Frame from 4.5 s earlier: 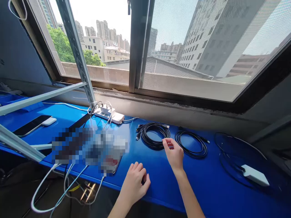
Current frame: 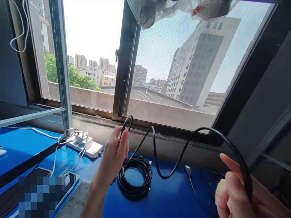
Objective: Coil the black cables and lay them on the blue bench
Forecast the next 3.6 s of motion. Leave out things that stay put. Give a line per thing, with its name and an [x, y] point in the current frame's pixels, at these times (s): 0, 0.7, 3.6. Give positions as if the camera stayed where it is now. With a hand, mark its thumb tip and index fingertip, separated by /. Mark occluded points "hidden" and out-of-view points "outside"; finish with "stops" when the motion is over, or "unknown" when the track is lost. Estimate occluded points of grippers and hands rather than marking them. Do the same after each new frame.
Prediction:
black cable: [170, 159] [149, 146] [148, 154]
left hand: [128, 130]/[129, 141] [122, 141]/[131, 153] [139, 127]/[133, 147]
right hand: [224, 170]/[213, 154] [154, 156]/[163, 134] unknown

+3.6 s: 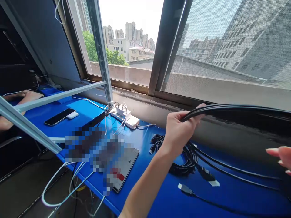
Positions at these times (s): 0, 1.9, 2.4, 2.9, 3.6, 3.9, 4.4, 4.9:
black cable: [236, 145] [242, 123] [249, 127] [247, 134] [215, 134] [214, 134] [222, 141] [230, 141]
left hand: [213, 101]/[195, 128] [200, 118]/[207, 110] [192, 121]/[202, 107] [200, 119]/[203, 121] [198, 103]/[202, 112] [195, 106]/[200, 105] [205, 107]/[206, 108] [238, 119]/[216, 119]

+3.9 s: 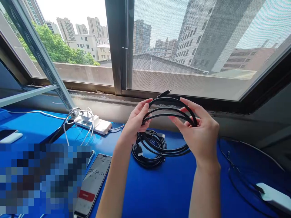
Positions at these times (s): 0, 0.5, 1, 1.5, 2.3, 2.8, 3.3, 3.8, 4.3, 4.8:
black cable: [167, 126] [173, 131] [180, 131] [175, 133] [183, 146] [159, 137] [166, 127] [161, 135] [149, 146] [147, 148]
left hand: [149, 103]/[155, 100] [155, 102]/[159, 102] [175, 110]/[165, 112] [168, 104]/[158, 118] [184, 115]/[173, 134] [164, 112]/[172, 123] [166, 117]/[165, 128] [146, 117]/[144, 121] [134, 143]/[137, 134] [130, 139]/[133, 136]
right hand: [170, 114]/[177, 100] [177, 116]/[182, 103] [187, 107]/[187, 107] [181, 110]/[174, 114] [184, 120]/[188, 116] unknown

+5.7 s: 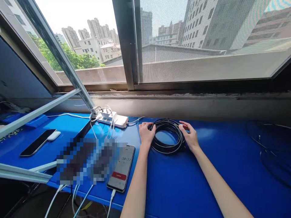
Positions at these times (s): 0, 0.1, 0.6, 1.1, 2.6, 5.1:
left hand: [153, 125]/[154, 125] [154, 125]/[155, 125] [154, 125]/[156, 125] [142, 123]/[148, 124] [147, 124]/[148, 125] [142, 124]/[147, 125]
right hand: [178, 124]/[178, 122] [178, 124]/[178, 122] [180, 123]/[178, 123] [184, 123]/[185, 123] [188, 123]/[190, 124] [187, 124]/[191, 123]

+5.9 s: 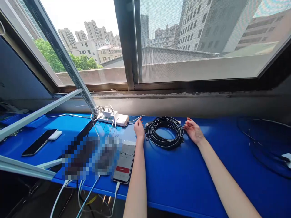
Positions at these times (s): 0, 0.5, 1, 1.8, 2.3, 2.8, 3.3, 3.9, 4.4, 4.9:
black cable: [165, 131] [165, 131] [166, 131] [168, 129] [166, 130] [174, 130] [208, 131] [204, 131] [172, 141] [190, 149]
bundle of coiled black cables: [165, 133] [165, 133] [165, 134] [168, 132] [166, 133] [174, 133] [207, 135] [221, 137] stops
left hand: [139, 119]/[143, 118] [146, 123]/[147, 127] [147, 125]/[150, 127] [155, 128]/[157, 126] [150, 125]/[146, 126] [160, 127]/[160, 134] [195, 144]/[193, 141] [199, 147]/[192, 132] [181, 146]/[185, 147] [212, 179]/[187, 174]
right hand: [185, 119]/[188, 119] [178, 120]/[179, 122] [173, 126]/[174, 124] [181, 122]/[178, 121] [178, 121]/[179, 116] [183, 125]/[182, 118] [222, 125]/[222, 126] [202, 115]/[200, 110] [178, 137]/[170, 131] [207, 136]/[206, 130]

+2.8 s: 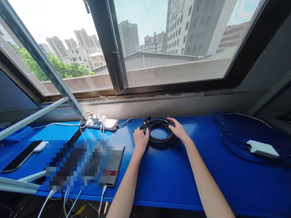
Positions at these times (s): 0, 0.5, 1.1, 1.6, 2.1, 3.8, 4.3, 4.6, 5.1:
black cable: [159, 130] [189, 129] [180, 128] [153, 140] [171, 147] [139, 106] [152, 106] [149, 107] [133, 108]
bundle of coiled black cables: [159, 133] [188, 132] [193, 133] stops
left hand: [147, 129]/[147, 135] [177, 142]/[176, 139] [180, 144]/[173, 131] [161, 145]/[166, 145] [188, 171]/[170, 170] [89, 99]/[120, 110] [82, 101]/[111, 110] [99, 90]/[120, 106] [126, 98]/[136, 106]
right hand: [168, 125]/[166, 119] [199, 122]/[200, 123] [177, 114]/[177, 110] [154, 136]/[150, 131] [187, 133]/[187, 128] [254, 80]/[225, 105] unknown

